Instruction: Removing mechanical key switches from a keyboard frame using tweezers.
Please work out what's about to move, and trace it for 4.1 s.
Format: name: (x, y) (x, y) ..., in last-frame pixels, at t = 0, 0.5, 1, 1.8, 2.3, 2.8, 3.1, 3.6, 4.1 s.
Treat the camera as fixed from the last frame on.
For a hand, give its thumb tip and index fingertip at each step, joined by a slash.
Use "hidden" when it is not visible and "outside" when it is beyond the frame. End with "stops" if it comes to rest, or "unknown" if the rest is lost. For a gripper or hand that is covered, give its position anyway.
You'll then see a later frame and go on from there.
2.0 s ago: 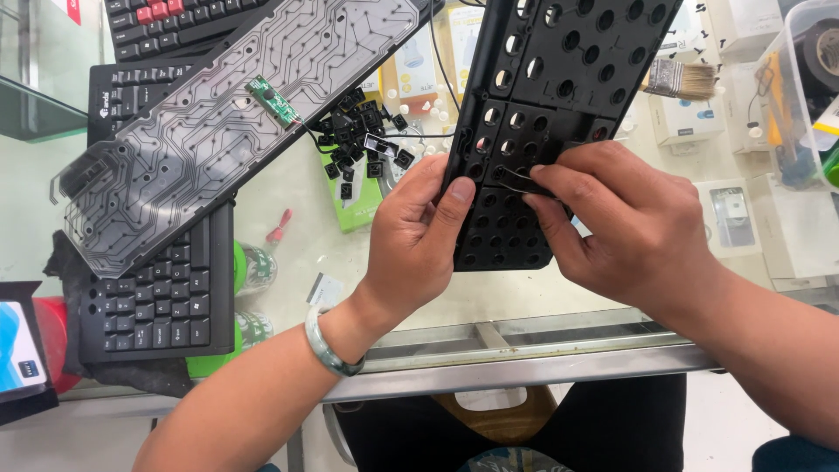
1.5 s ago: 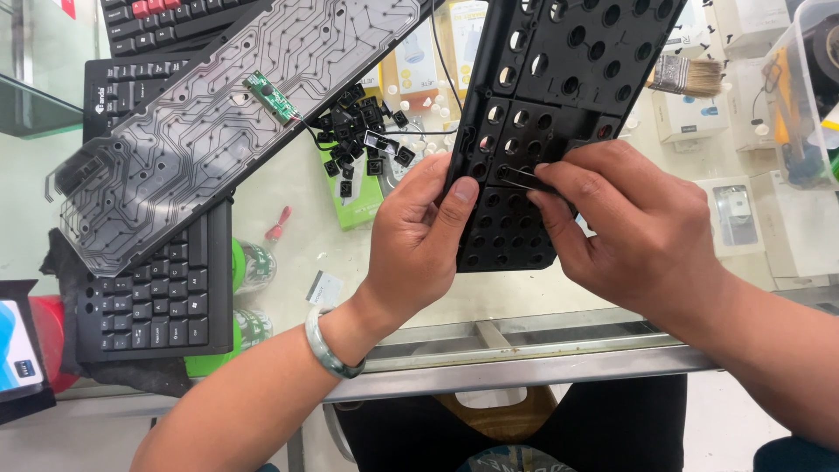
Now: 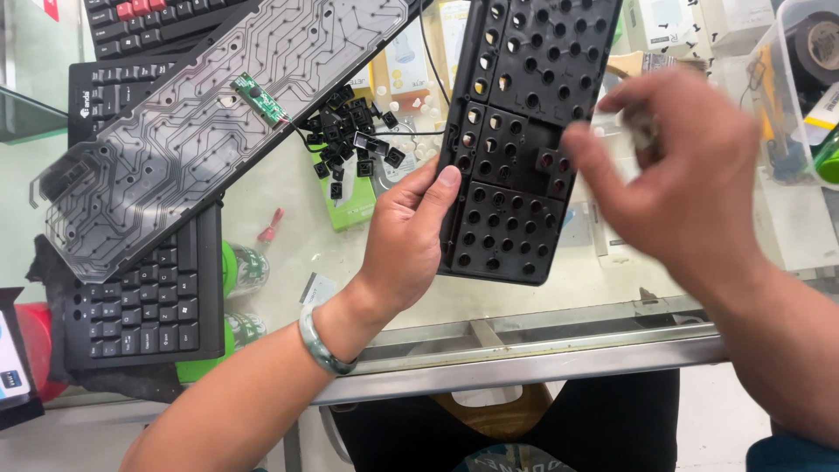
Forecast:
black perforated keyboard frame: (527, 118) (562, 102) (615, 68) (583, 98) (576, 104) (573, 102) (575, 102) (534, 96) (532, 98)
curved metal tweezers: (640, 131) (684, 40) outside (756, 20) (752, 25) (745, 24) (739, 28) (524, 182) (509, 188)
small black keycap: hidden hidden (457, 137) (389, 125) hidden hidden hidden hidden hidden
left hand: (453, 171)/(476, 146) (423, 158)/(467, 131) (418, 158)/(453, 123) (390, 132)/(411, 112) (353, 127)/(374, 113) (384, 110)/(397, 86) (473, 191)/(495, 154) (441, 167)/(468, 140) (441, 173)/(469, 149)
right hand: (574, 123)/(608, 113) (643, 34)/(630, 38) outside/(757, 31) (708, 14)/(695, 15) (702, 33)/outside (694, 34)/outside (695, 27)/(683, 26) (514, 194)/(534, 173) (508, 195)/(521, 184)

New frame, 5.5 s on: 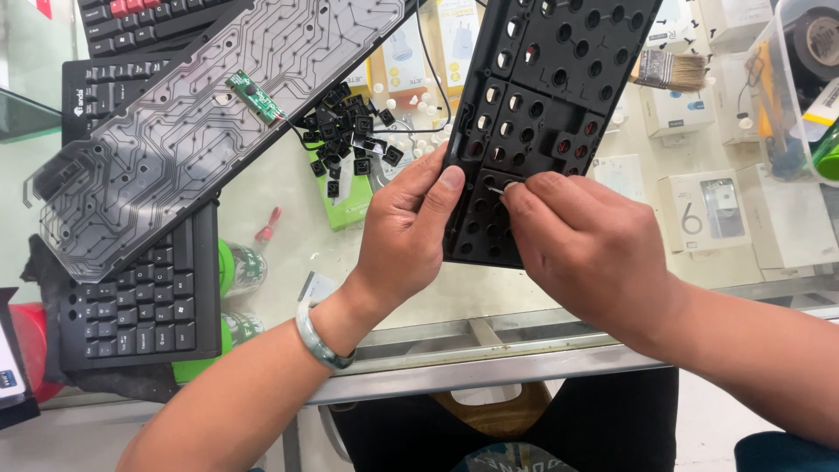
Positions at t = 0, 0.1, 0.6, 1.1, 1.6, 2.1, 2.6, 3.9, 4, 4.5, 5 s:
black perforated keyboard frame: (543, 105) (541, 102) (543, 95) (635, 83) (609, 96) (594, 101) (553, 104) (528, 100) stops
curved metal tweezers: (499, 190) (498, 188) (654, 56) (718, 36) (794, 12) (772, 30) (706, 57) (493, 213) stops
left hand: (456, 172)/(478, 141) (454, 168)/(479, 137) (448, 168)/(471, 140) (424, 179)/(442, 112) (419, 163)/(443, 114) (316, 108)/(356, 49) (430, 143)/(442, 109) (438, 167)/(470, 151) (440, 167)/(471, 151) (440, 169)/(470, 153) (444, 175)/(475, 163)
right hand: (518, 189)/(520, 208) (522, 185)/(518, 200) (610, 54)/(623, 46) outside outside (696, 15)/outside (641, 54)/(632, 21) (505, 224)/(510, 208) (502, 226)/(508, 211) (504, 227)/(507, 213) (508, 225)/(504, 222)

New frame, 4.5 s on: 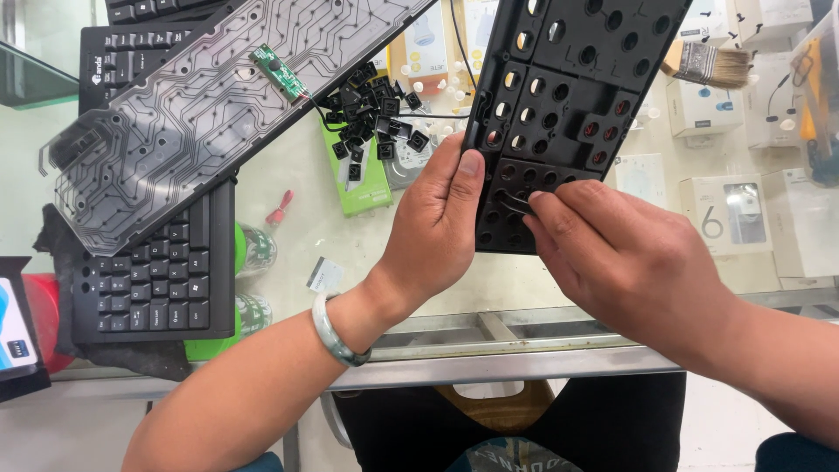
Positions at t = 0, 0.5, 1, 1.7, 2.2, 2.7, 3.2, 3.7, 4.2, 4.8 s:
black perforated keyboard frame: (566, 92) (570, 95) (567, 99) (581, 88) (624, 71) (612, 77) (585, 73) (576, 82) (574, 83) (569, 83)
curved metal tweezers: (522, 206) (519, 208) (512, 204) (737, 54) (821, 14) (799, 23) (743, 42) (708, 60) (532, 199) (527, 202)
small black keycap: hidden hidden hidden (462, 186) (450, 158) hidden hidden hidden hidden hidden
left hand: (472, 156)/(503, 142) (477, 163)/(507, 152) (479, 159)/(504, 172) (422, 137)/(495, 118) (458, 161)/(466, 95) (323, 128)/(379, 6) (469, 136)/(455, 71) (474, 151)/(506, 144) (471, 159)/(492, 145) (470, 162)/(490, 153)
right hand: (535, 221)/(539, 206) (540, 218)/(536, 215) (537, 206)/(535, 213) (657, 71)/(653, 43) (741, 14)/(760, 13) (720, 22)/outside (673, 51)/(680, 24) (718, 73)/(731, 61) (546, 208)/(554, 195) (539, 211)/(544, 199)

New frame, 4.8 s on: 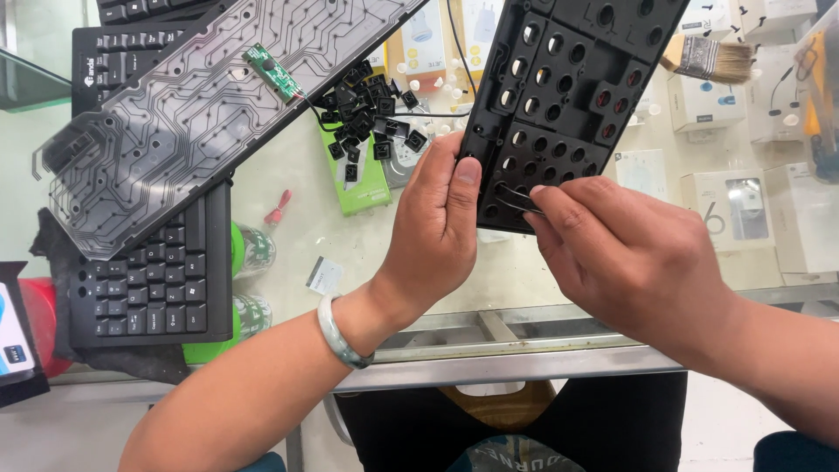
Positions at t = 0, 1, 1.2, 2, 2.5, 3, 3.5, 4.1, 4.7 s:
black perforated keyboard frame: (568, 81) (572, 83) (560, 83) (567, 82) (580, 83) (583, 85) (577, 85) (567, 74) (634, 67)
curved metal tweezers: (526, 202) (519, 201) (517, 197) (524, 203) (530, 206) (527, 205) (518, 200) (645, 116) (816, 4)
left hand: (468, 162)/(488, 153) (473, 169)/(488, 147) (470, 164)/(485, 154) (471, 168)/(487, 155) (471, 175)/(488, 155) (475, 179)/(489, 156) (481, 176)/(496, 157) (461, 165)/(473, 137) (434, 137)/(471, 114)
right hand: (538, 211)/(543, 199) (541, 206)/(540, 209) (545, 202)/(538, 208) (542, 211)/(540, 201) (550, 212)/(548, 203) (557, 214)/(543, 208) (542, 204)/(535, 208) (691, 26)/(691, 18) (736, 2)/(721, 3)

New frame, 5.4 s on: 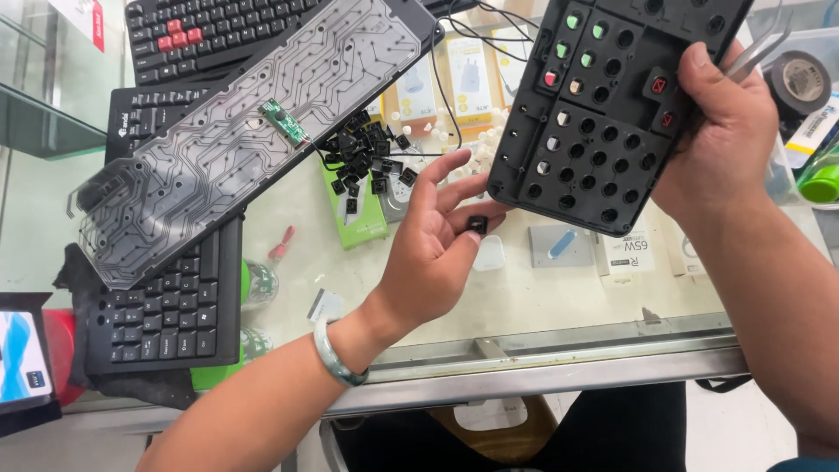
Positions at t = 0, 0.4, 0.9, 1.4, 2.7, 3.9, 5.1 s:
black perforated keyboard frame: (606, 87) (602, 95) (579, 102) (570, 103) (550, 103) (558, 114) (544, 109)
curved metal tweezers: (752, 55) (750, 61) (717, 64) (691, 79) (519, 219) (515, 221) (698, 115)
left hand: (470, 233)/(467, 160) (477, 219)/(484, 174) (323, 143)/(353, 128) (475, 198)/(494, 186) (482, 206)/(499, 178) (485, 212)/(504, 190) (472, 200)/(492, 176)
right hand: (687, 50)/(687, 29) (688, 53)/(682, 36) (659, 66)/(650, 60) (642, 83)/(636, 69) (540, 225)/(540, 221) (535, 230)/(533, 221) (638, 98)/(674, 132)

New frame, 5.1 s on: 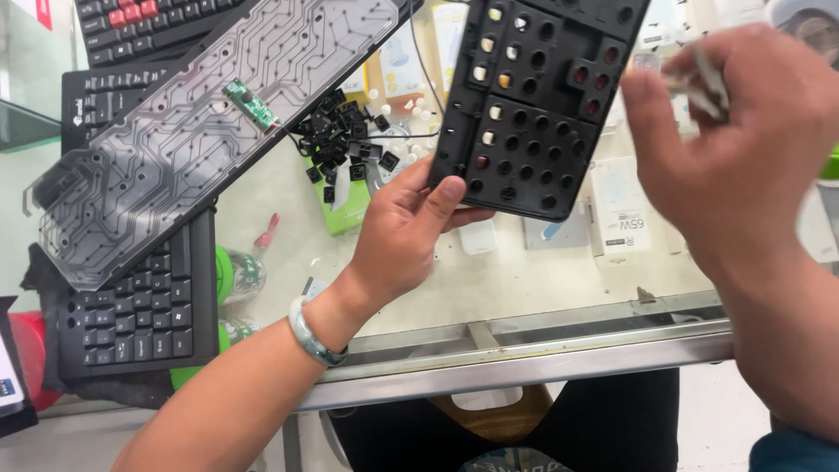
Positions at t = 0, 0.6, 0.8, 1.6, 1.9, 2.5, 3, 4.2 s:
black perforated keyboard frame: (534, 79) (589, 53) (618, 42) (571, 69) (568, 80) (575, 86) (564, 76) (555, 81)
curved metal tweezers: (705, 81) outside outside hidden hidden hidden (715, 8) (681, 21)
small black keycap: hidden hidden (462, 168) (440, 350) (434, 305) (427, 256) (458, 238) hidden
left hand: (455, 183)/(478, 155) (474, 208)/(449, 127) (460, 189)/(442, 125) (445, 267)/(470, 231) (524, 378)/(542, 324) (421, 285)/(438, 250) (450, 246)/(467, 229) (300, 91)/(314, 68)
right hand: (638, 64)/(677, 101) (715, 2)/outside outside (680, 14)/(667, 10) (685, 7)/outside (688, 2)/(680, 28) outside (648, 27)/(637, 24)

